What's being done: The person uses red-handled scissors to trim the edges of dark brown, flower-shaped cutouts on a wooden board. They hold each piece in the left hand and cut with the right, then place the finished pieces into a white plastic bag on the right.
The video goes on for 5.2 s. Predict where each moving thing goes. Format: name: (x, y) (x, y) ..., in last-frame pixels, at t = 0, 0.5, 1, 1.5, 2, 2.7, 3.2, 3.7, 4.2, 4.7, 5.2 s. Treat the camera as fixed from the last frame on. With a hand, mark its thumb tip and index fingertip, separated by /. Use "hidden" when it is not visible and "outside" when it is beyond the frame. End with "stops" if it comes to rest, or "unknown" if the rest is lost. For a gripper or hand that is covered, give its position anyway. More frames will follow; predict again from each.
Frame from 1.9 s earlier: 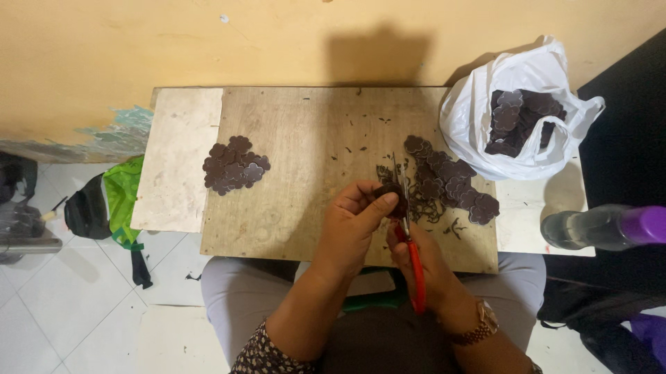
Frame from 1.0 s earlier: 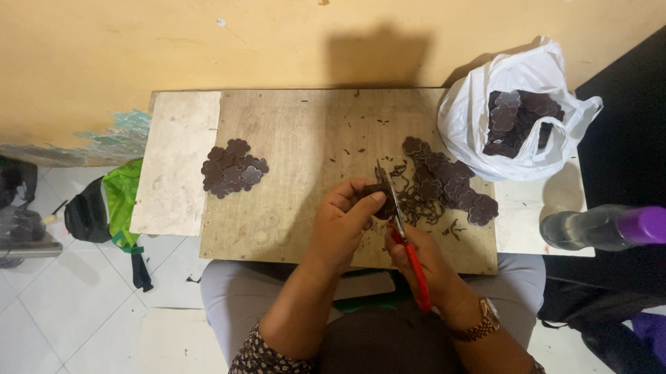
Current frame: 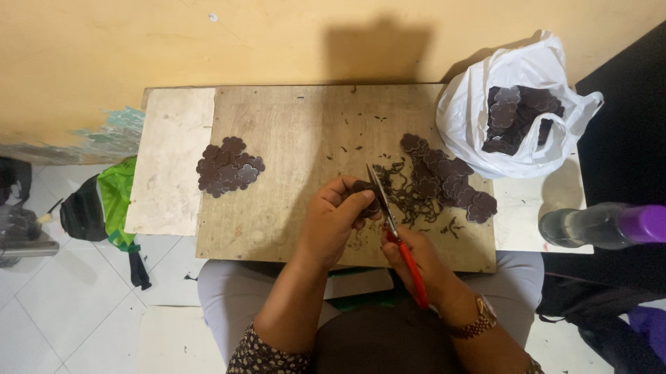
left hand: (367, 193)/(369, 193) (364, 192)/(368, 191) (372, 195)/(375, 196) (375, 196)/(378, 197) (375, 197)/(378, 200) (373, 197)/(376, 198) (369, 196)/(373, 195) (368, 197)/(369, 192) (371, 202)/(361, 185) stops
right hand: (385, 245)/(386, 252) (385, 244)/(386, 257) (392, 250)/(384, 254) (392, 252)/(378, 246) (395, 255)/(378, 250) (395, 256)/(389, 257) (391, 250)/(392, 256) (386, 248)/(392, 256) (386, 255)/(383, 253) (387, 251)/(388, 257) (385, 250)/(387, 257)

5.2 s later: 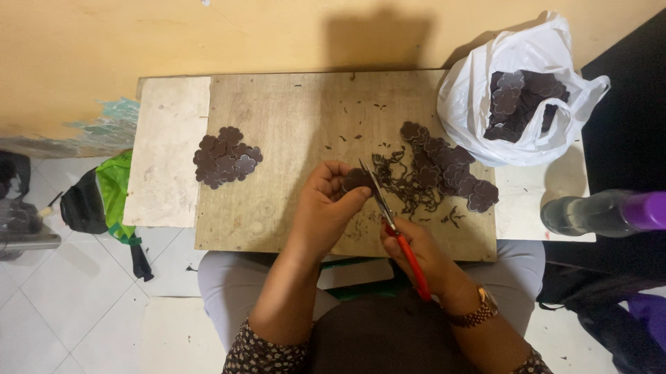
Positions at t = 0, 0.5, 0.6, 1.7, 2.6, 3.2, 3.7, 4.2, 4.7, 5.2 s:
dark brown flower-shaped cutout: (358, 184) (357, 187) (356, 187) (359, 186) (373, 195) (377, 199) (369, 198) (363, 195) (363, 192) (365, 190)
left hand: (365, 190)/(357, 175) (365, 195)/(353, 173) (364, 195)/(352, 173) (366, 195)/(354, 176) (376, 201)/(371, 197) (380, 201)/(382, 197) (374, 200)/(373, 195) (368, 202)/(356, 186) (368, 197)/(353, 184) (370, 197)/(358, 179)
right hand: (385, 240)/(387, 246) (383, 247)/(384, 250) (385, 246)/(384, 250) (387, 244)/(384, 248) (398, 255)/(374, 245) (401, 257)/(372, 235) (402, 262)/(380, 243) (396, 268)/(377, 244) (396, 254)/(389, 254) (390, 253)/(382, 242)

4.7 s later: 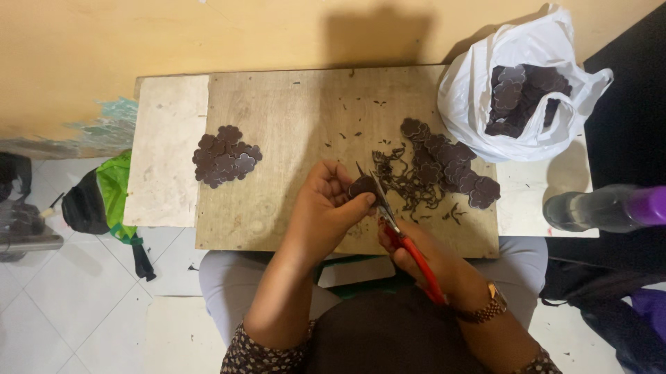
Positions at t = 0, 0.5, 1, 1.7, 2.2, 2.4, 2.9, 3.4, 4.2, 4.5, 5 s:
dark brown flower-shaped cutout: (363, 190) (365, 188) (377, 188) (380, 198) (377, 200) (375, 199) (372, 202) (371, 201) (382, 202) stops
left hand: (369, 194)/(353, 182) (371, 195)/(358, 177) (379, 193)/(376, 179) (383, 197)/(385, 192) (378, 197)/(382, 197) (376, 197)/(379, 191) (375, 206)/(364, 187) (374, 204)/(363, 186) (382, 201)/(383, 194) stops
right hand: (397, 252)/(390, 252) (391, 251)/(383, 240) (403, 250)/(381, 231) (406, 256)/(381, 233) (409, 259)/(387, 246) (402, 258)/(386, 241) (403, 273)/(388, 247) (406, 263)/(393, 245) (409, 256)/(387, 237) (405, 255)/(384, 235) (408, 259)/(388, 247)

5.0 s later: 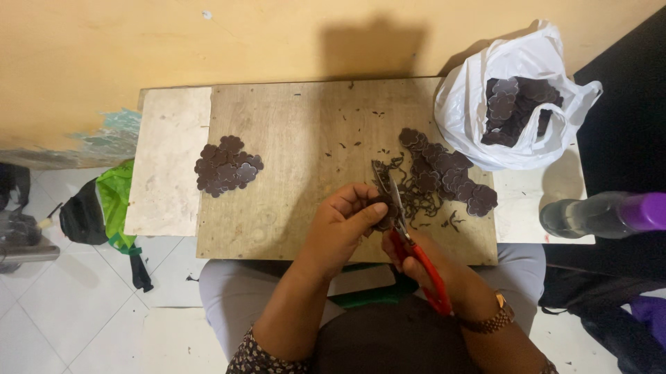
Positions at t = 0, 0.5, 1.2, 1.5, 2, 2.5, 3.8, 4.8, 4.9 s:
dark brown flower-shaped cutout: (380, 211) (377, 213) (377, 207) (373, 206) (369, 207) (364, 208) (366, 207) (357, 201) (356, 200)
left hand: (380, 206)/(381, 198) (379, 205)/(381, 202) (379, 200)/(380, 195) (374, 199)/(378, 195) (370, 198)/(373, 198) (365, 199)/(370, 198) (374, 203)/(379, 203) (369, 204)/(369, 202) (368, 204)/(367, 201)
right hand: (408, 266)/(388, 255) (408, 263)/(392, 257) (401, 249)/(395, 251) (397, 248)/(393, 249) (394, 248)/(398, 253) (388, 249)/(398, 254) (395, 253)/(394, 255) (394, 249)/(400, 260) (393, 247)/(399, 257)

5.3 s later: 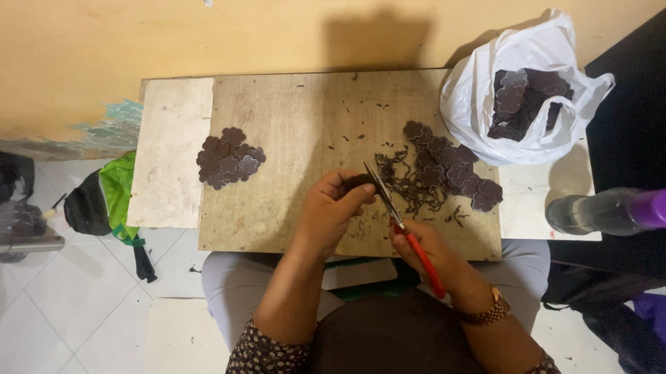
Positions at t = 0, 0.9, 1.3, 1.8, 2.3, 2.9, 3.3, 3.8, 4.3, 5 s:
left hand: (368, 189)/(368, 185) (371, 193)/(371, 190) (371, 190)/(371, 183) (375, 194)/(364, 178) (376, 196)/(364, 181) (369, 194)/(364, 181) (370, 194)/(362, 182) (371, 191)/(364, 180) (365, 192)/(353, 176) (365, 197)/(354, 179)
right hand: (394, 238)/(399, 249) (393, 242)/(392, 246) (388, 242)/(391, 249) (393, 249)/(383, 241) (387, 250)/(385, 245) (391, 246)/(393, 247) (392, 252)/(384, 249) (390, 247)/(386, 244) (391, 248)/(396, 252) (389, 253)/(390, 250)

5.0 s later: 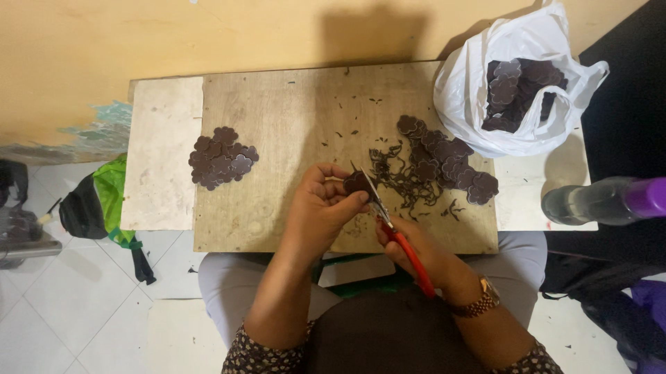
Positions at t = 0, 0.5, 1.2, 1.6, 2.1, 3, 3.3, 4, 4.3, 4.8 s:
dark brown flower-shaped cutout: (358, 186) (360, 190) (365, 193) (364, 196) (368, 195) stops
left hand: (361, 193)/(349, 176) (364, 198)/(359, 189) (372, 200)/(368, 195) (369, 201)/(369, 197) (373, 200)/(373, 198) (376, 200)/(377, 196) (371, 200)/(376, 200) (369, 195)/(374, 194) stops
right hand: (386, 248)/(387, 246) (395, 250)/(378, 242) (399, 255)/(377, 239) (403, 260)/(375, 245) (401, 255)/(370, 227) (400, 250)/(373, 220) (405, 257)/(376, 239) (390, 256)/(379, 229) (406, 260)/(378, 241) (394, 259)/(379, 235)

